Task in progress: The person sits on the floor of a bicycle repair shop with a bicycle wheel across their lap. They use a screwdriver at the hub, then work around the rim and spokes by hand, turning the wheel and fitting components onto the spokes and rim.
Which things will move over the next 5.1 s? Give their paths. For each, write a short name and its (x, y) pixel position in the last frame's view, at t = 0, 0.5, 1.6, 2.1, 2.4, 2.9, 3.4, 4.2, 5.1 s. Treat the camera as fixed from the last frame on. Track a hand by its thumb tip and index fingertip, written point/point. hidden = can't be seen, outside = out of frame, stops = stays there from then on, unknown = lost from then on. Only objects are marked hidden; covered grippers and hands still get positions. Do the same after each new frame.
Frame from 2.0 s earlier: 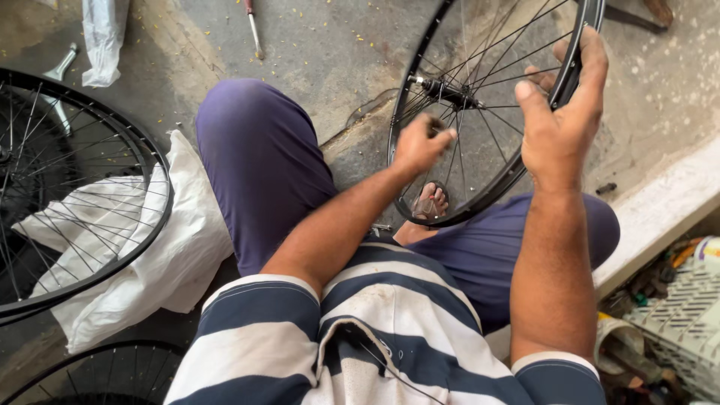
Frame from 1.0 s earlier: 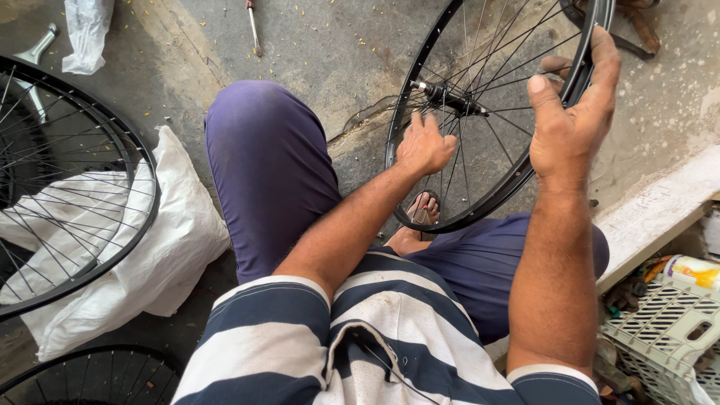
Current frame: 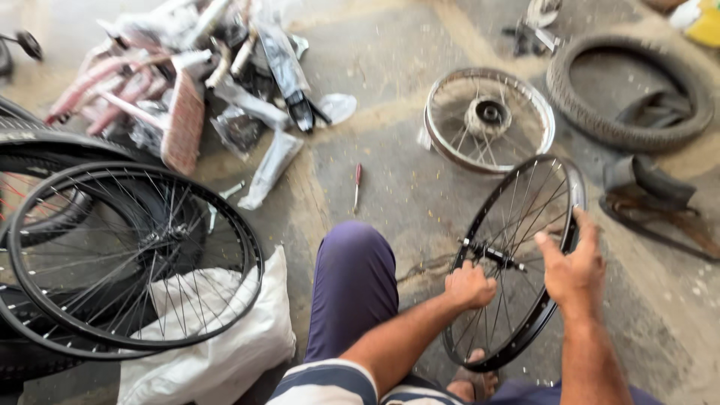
left hand: (494, 280)/(480, 272) (491, 280)/(483, 264) (473, 268)/(468, 255) (474, 258)/(467, 247) (468, 255)/(469, 251) (471, 271)/(476, 257) (456, 263)/(463, 243) (462, 270)/(458, 256) (466, 281)/(469, 277)

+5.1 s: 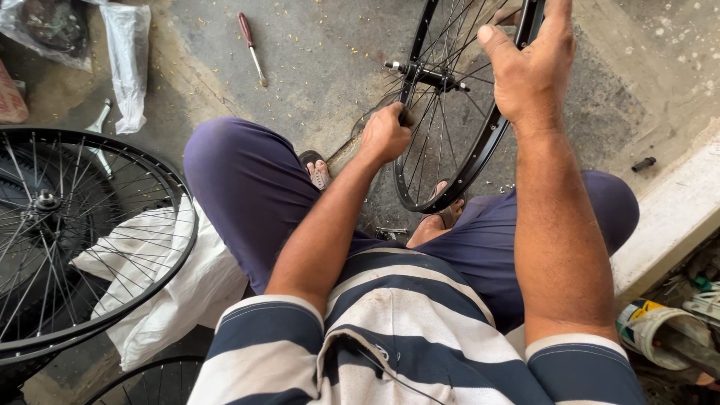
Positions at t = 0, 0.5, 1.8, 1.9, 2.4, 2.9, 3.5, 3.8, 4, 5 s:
black spoked bicycle wheel: (456, 74) (465, 81) (479, 37) (477, 36) (502, 56) (501, 62) (484, 58) (477, 59) (473, 57) (469, 67)
left hand: (406, 124)/(409, 117) (449, 127)/(442, 115) (453, 118)/(447, 104) (460, 120)/(455, 101) (490, 116)/(493, 110) (503, 110)/(498, 105) (505, 93)/(500, 93) (502, 95)/(497, 93) (501, 94)/(496, 90) (512, 97)/(505, 86)
right hand: (484, 31)/outside (493, 35)/(513, 18) (485, 178)/(525, 170) (481, 177)/(506, 159) (495, 210)/(502, 194) (520, 194)/(505, 182) (571, 209)/(560, 196) (636, 188)/(631, 180) (564, 163)/(563, 152) (528, 116)/(536, 113)

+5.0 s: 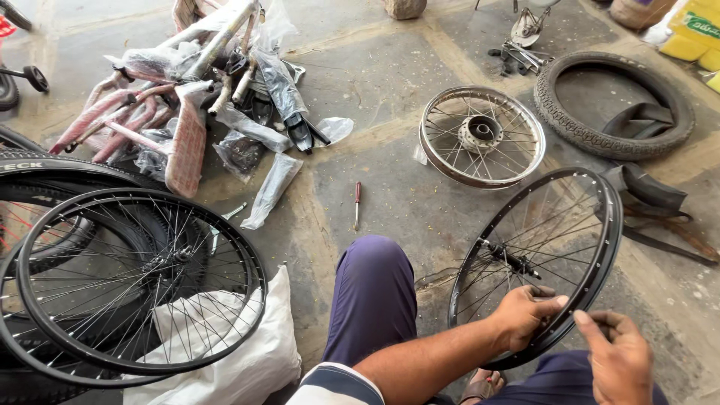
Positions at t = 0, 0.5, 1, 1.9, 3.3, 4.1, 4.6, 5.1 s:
black spoked bicycle wheel: (531, 264) (533, 266) (531, 263) (532, 263) (540, 260) (530, 258) (543, 274) (537, 274)
left hand: (567, 297)/(560, 288) (564, 299)/(557, 290) (559, 301)/(554, 289) (563, 299)/(556, 293) (554, 306)/(555, 308) (556, 306)/(558, 305) (561, 316)/(560, 312) (554, 320)/(555, 313)
right hand: (582, 317)/(589, 318) (587, 343)/(587, 344) (566, 360)/(566, 350) (573, 371)/(566, 351) (633, 274)/(629, 281) (574, 322)/(580, 317) (581, 336)/(587, 331) (565, 335)/(589, 320)

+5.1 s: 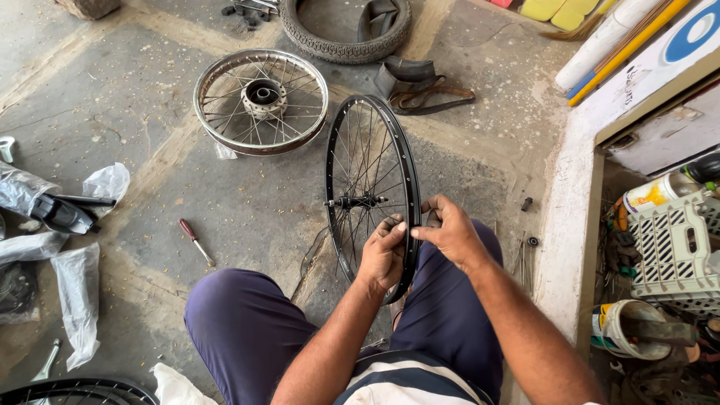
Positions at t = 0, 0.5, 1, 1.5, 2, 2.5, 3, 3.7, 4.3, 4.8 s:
black spoked bicycle wheel: (369, 199) (365, 192) (365, 189) (363, 185) (360, 184) (370, 189) (367, 188) (369, 186) (362, 185) (352, 193)
left hand: (401, 225)/(400, 217) (395, 216)/(395, 210) (405, 205)/(404, 203) (403, 203)/(403, 201) (402, 203)/(402, 201) (354, 212)/(347, 216) (344, 205)/(341, 210) (342, 201)/(336, 205) (337, 226)/(334, 220) (376, 221)/(359, 216)
right hand: (412, 231)/(420, 208) (377, 158)/(394, 158) (390, 156)/(402, 154) (385, 151)/(400, 151) (384, 149)/(399, 150) (378, 154)/(394, 154) (370, 153)/(391, 154) (376, 155)/(394, 156) (368, 158)/(385, 150) (358, 153)/(375, 150)

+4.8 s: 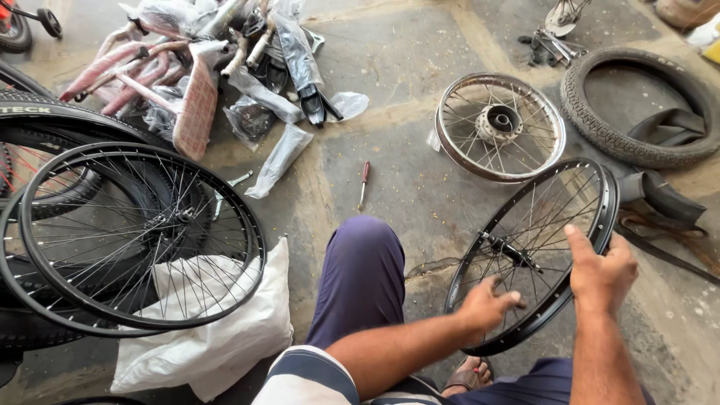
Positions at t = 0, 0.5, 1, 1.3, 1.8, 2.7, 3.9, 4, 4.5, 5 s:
black spoked bicycle wheel: (529, 254) (533, 260) (537, 264) (538, 264) (543, 269) (549, 274) (539, 271) (541, 271) (541, 271) (541, 263)
left hand: (521, 295)/(505, 277) (543, 309)/(547, 311) (574, 301)/(575, 307) (572, 304)/(571, 311) (541, 322)/(553, 319) (562, 309)/(559, 313) (566, 314)/(563, 309) (563, 315)/(560, 307) (563, 312)/(556, 306) (564, 307)/(558, 303)
right hand: (571, 229)/(587, 240) (605, 274)/(595, 270) (601, 360)/(594, 345) (581, 362)/(569, 352) (583, 373)/(575, 376) (573, 329)/(581, 324) (593, 386)/(584, 371) (590, 384)/(583, 367) (626, 348)/(622, 360) (602, 255)/(615, 275)

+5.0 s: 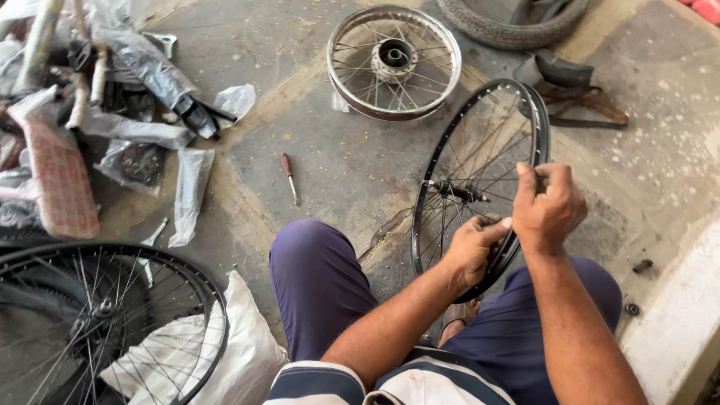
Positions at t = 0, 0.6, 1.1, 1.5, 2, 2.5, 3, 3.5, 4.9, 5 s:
left hand: (508, 222)/(503, 218) (503, 221)/(496, 220) (496, 233)/(497, 235) (505, 231)/(509, 229) (507, 232)/(509, 227) (510, 234)/(511, 229) (516, 233)/(516, 232) (515, 234)/(514, 229) (516, 232)/(511, 221) (517, 241)/(518, 229)
right hand: (522, 164)/(538, 177) (528, 154)/(541, 168) (545, 141)/(552, 164) (556, 235)/(554, 233) (517, 250)/(523, 244) (519, 250)/(523, 241) (524, 252)/(529, 241) (542, 206)/(555, 197) (528, 164)/(544, 172) (531, 168)/(545, 172)

